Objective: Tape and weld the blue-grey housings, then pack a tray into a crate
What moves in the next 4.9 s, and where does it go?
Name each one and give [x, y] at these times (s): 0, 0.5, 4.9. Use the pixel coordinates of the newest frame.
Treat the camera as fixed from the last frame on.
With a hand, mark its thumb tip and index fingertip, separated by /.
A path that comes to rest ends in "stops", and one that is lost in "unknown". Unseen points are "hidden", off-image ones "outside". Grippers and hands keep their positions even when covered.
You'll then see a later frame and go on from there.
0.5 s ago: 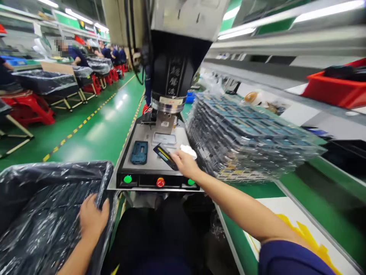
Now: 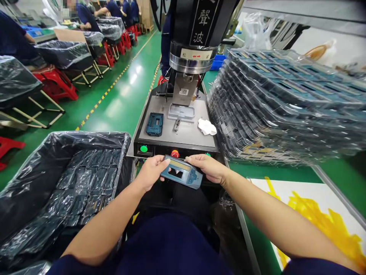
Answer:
blue-grey housing with yellow tape: [182, 173] [173, 176] hidden
left hand: [174, 160]/[171, 163] [172, 167]/[166, 171] [201, 145]/[192, 147]

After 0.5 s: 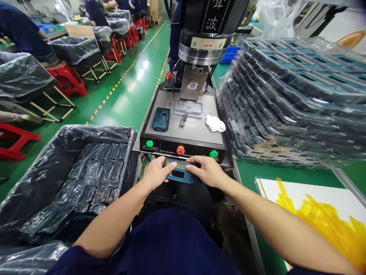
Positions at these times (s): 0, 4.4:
left hand: [177, 163]/[171, 166] [208, 141]/[199, 143]
right hand: [186, 166]/[184, 165] [252, 231]/[238, 218]

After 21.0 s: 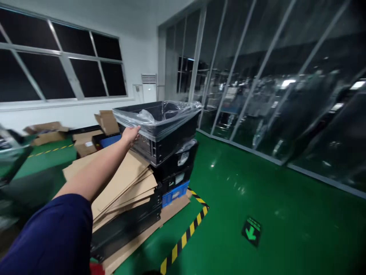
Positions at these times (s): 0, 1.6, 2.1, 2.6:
empty black crate with clear plastic liner: [160, 128] hidden hidden [169, 188]

